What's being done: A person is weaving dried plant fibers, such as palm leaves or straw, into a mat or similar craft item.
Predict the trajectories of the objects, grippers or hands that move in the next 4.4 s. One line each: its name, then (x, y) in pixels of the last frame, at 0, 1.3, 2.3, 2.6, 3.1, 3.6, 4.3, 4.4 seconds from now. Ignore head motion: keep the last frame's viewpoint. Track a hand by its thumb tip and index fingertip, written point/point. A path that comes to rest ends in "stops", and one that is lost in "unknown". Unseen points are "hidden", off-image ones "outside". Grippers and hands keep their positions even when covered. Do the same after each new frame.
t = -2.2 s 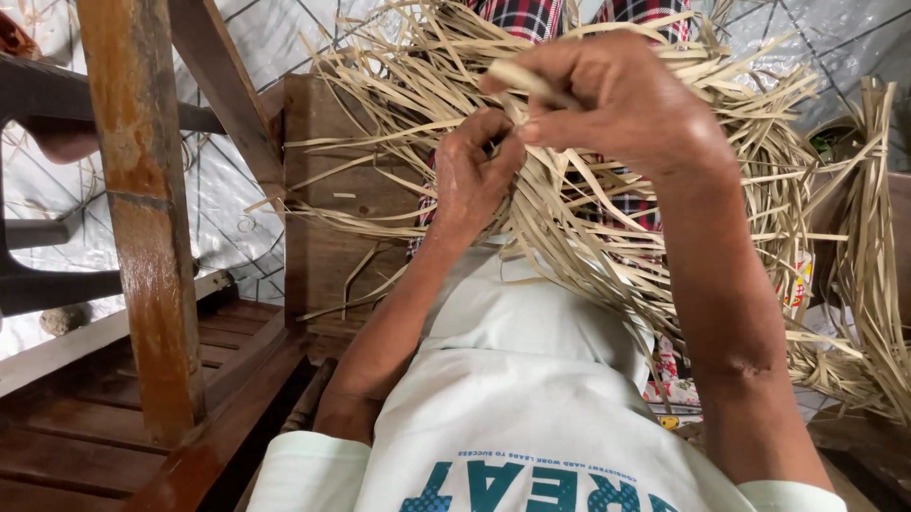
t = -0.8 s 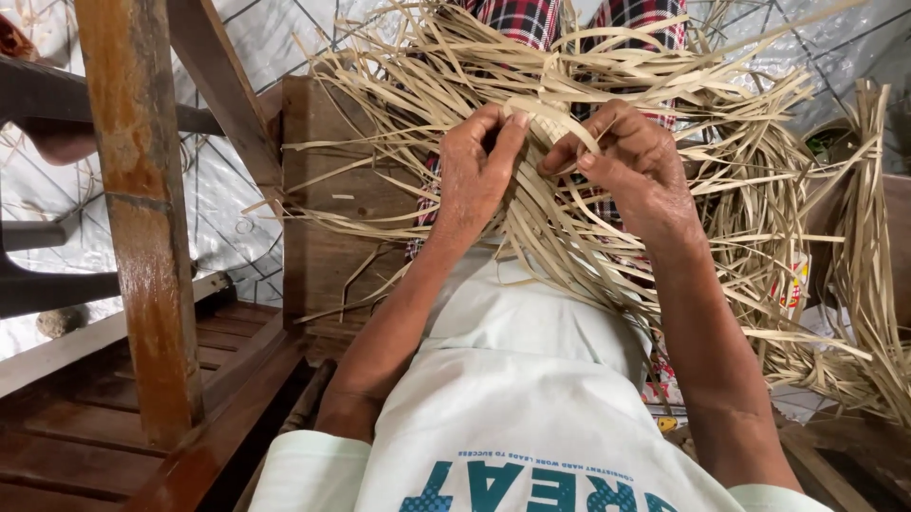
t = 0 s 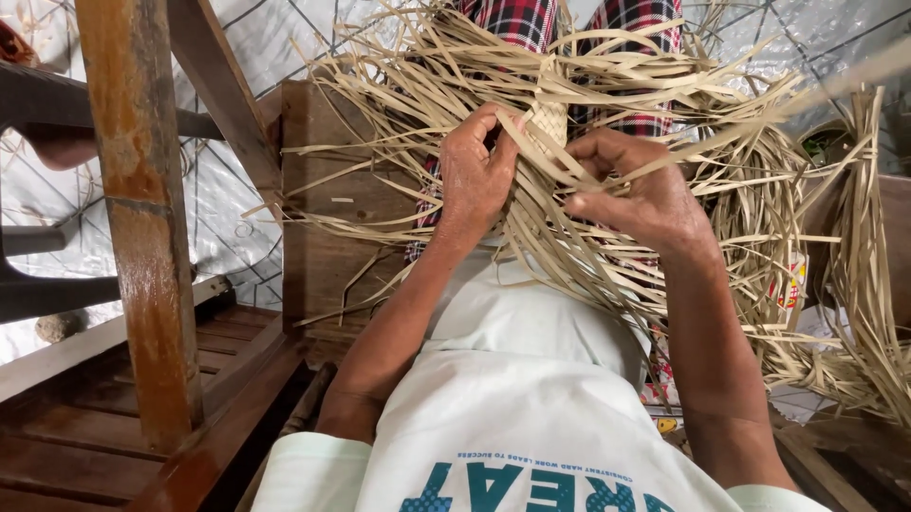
left hand: (517, 115)/(525, 137) (520, 128)/(516, 115) (529, 132)/(535, 107) (525, 127)/(534, 136) (535, 124)/(532, 123) (545, 116)/(536, 122) (341, 1)/(354, 1) (429, 67)/(430, 75)
right hand: (570, 199)/(562, 166) (546, 76)/(545, 58) (532, 92)/(531, 65) (579, 142)/(575, 125) (643, 169)/(651, 119) (495, 227)/(562, 123) (503, 222)/(564, 131) (504, 224)/(564, 132)

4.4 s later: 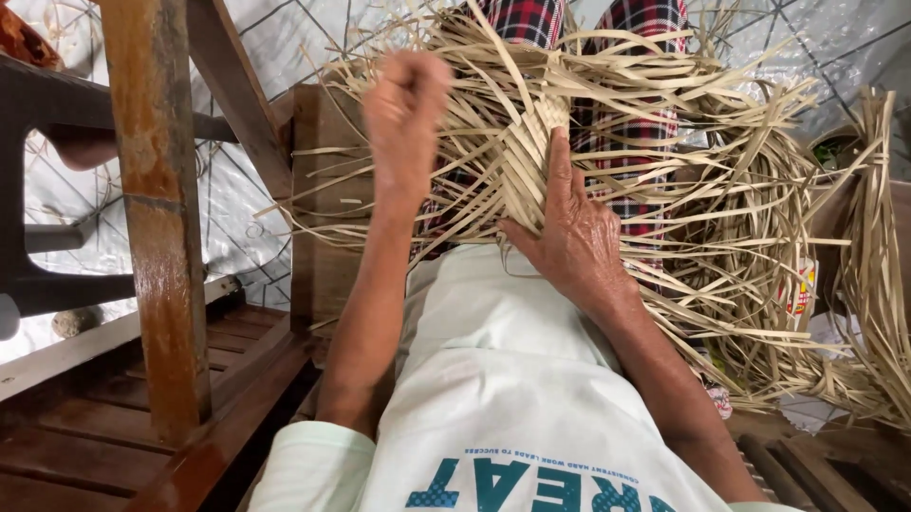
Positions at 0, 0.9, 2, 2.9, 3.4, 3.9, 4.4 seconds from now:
woven palm-leaf piece with loose strands: (530, 151) (541, 155) (549, 159) (561, 150) stops
left hand: (436, 68)/(436, 77) (535, 121)/(521, 146) (543, 103)/(530, 107) (561, 121)/(552, 111) (567, 110)/(553, 109) (557, 105)/(548, 105) (543, 98)/(526, 120)
right hand: (509, 225)/(568, 134) (507, 223)/(570, 131) (545, 197)/(565, 134) (510, 30)/(517, 20) unknown

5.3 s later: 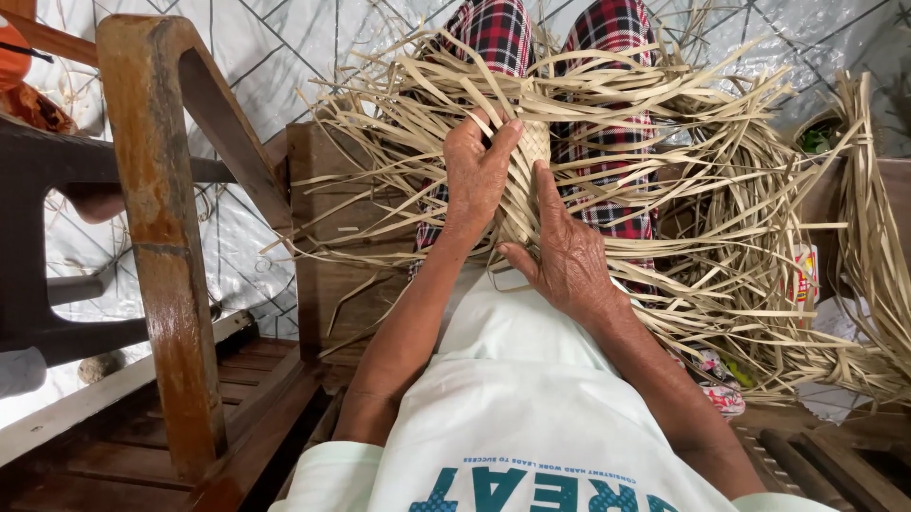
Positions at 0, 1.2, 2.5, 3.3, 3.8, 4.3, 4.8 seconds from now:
woven palm-leaf piece with loose strands: (524, 164) (529, 163) (513, 162) (513, 157) (510, 151) (503, 153) (499, 154)
left hand: (517, 124)/(517, 133) (517, 125)/(521, 129) (504, 130)/(503, 124) (449, 189)/(457, 161) (334, 245)/(307, 208) (485, 133)/(490, 143) (479, 134)/(477, 143)
right hand: (498, 243)/(545, 161) (555, 146)/(546, 121) (484, 218)/(531, 133) (483, 198)/(512, 107) (484, 192)/(515, 101) (482, 196)/(508, 105) (505, 166)/(508, 118)

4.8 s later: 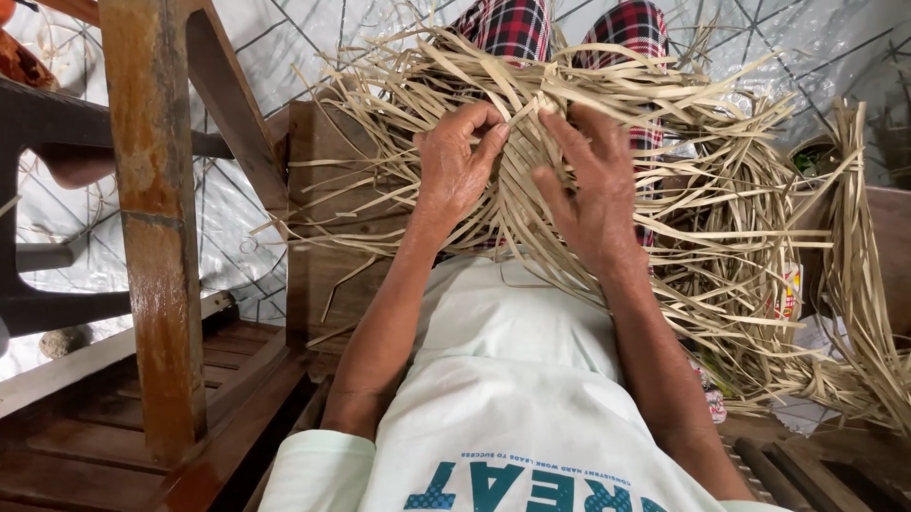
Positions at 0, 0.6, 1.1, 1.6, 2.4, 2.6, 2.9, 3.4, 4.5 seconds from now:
woven palm-leaf piece with loose strands: (527, 149) (511, 151) (503, 156) (506, 159) (496, 164) (498, 163) (507, 158) (486, 156) (484, 155)
left hand: (506, 127)/(504, 137) (478, 133)/(475, 129) (478, 144)/(479, 131) (448, 121)/(455, 136) (317, 147)/(321, 153) (310, 150)/(315, 155) (274, 172)/(277, 176) (333, 144)/(320, 117) (387, 134)/(388, 144)
right hand: (534, 161)/(541, 113) (522, 118)/(516, 115) (496, 125)/(488, 114) (495, 138)/(507, 143) (503, 149)/(506, 154) (506, 148)/(509, 157) (520, 144)/(519, 152) (506, 133)/(502, 142) (487, 141)/(488, 147)

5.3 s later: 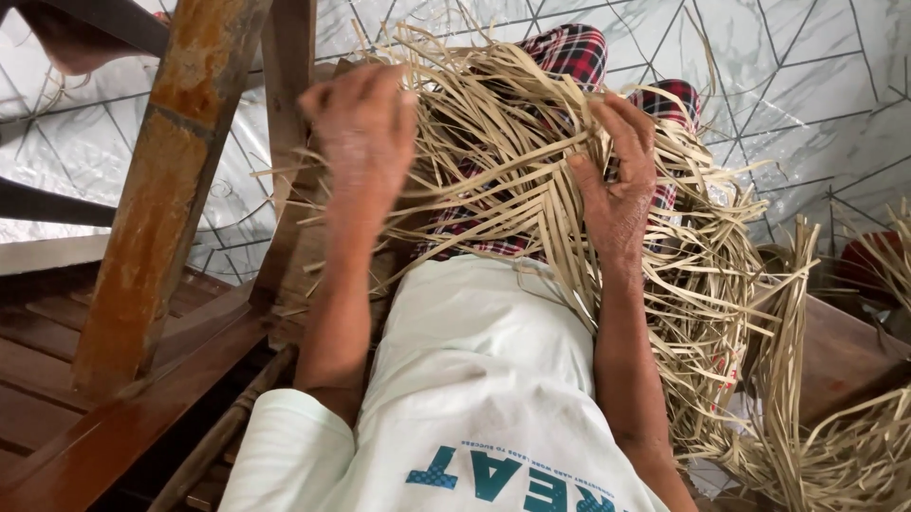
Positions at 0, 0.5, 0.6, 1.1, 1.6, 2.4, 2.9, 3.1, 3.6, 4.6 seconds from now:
woven palm-leaf piece with loose strands: (567, 161) (585, 167) (586, 165) (579, 163) (582, 163) (582, 164) (583, 164) (583, 165) (584, 167) (590, 172)
left hand: (410, 92)/(408, 72) (588, 140)/(562, 145) (579, 138)/(557, 147) (564, 129)/(555, 152) (568, 129)/(545, 151) (572, 138)/(571, 153) (566, 142)/(565, 162) (571, 140)/(566, 163) (573, 140)/(570, 165) (581, 160)/(585, 167)
right hand: (568, 155)/(590, 105) (565, 202)/(615, 153) (563, 202)/(611, 155) (565, 194)/(610, 151) (563, 194)/(609, 151) (565, 192)/(611, 150) (570, 191)/(611, 148) (573, 192)/(611, 151) (608, 190)/(613, 189) (588, 123)/(597, 129)

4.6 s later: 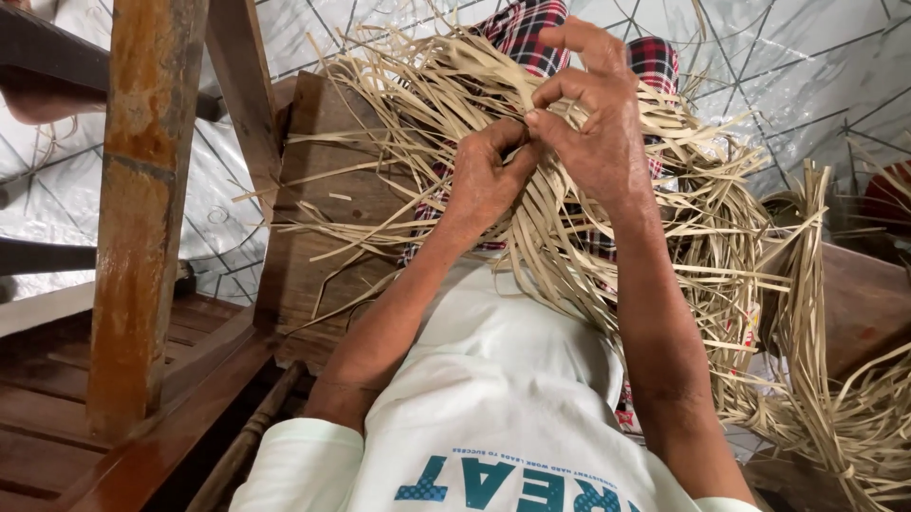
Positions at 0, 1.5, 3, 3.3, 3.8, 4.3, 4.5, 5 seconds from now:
woven palm-leaf piece with loose strands: (544, 164) (550, 166) (560, 162) stops
left hand: (536, 151)/(540, 158) (533, 143)/(544, 161) (544, 130)/(546, 161) (542, 129)/(543, 160) (541, 128)/(541, 159) (545, 141)/(548, 157) stops
right hand: (531, 114)/(540, 120) (577, 165)/(568, 166) (618, 186)/(617, 160) (582, 159)/(567, 153) (575, 171)/(576, 178) (566, 120)/(558, 111) (555, 118)/(543, 109) (567, 83)/(565, 79)

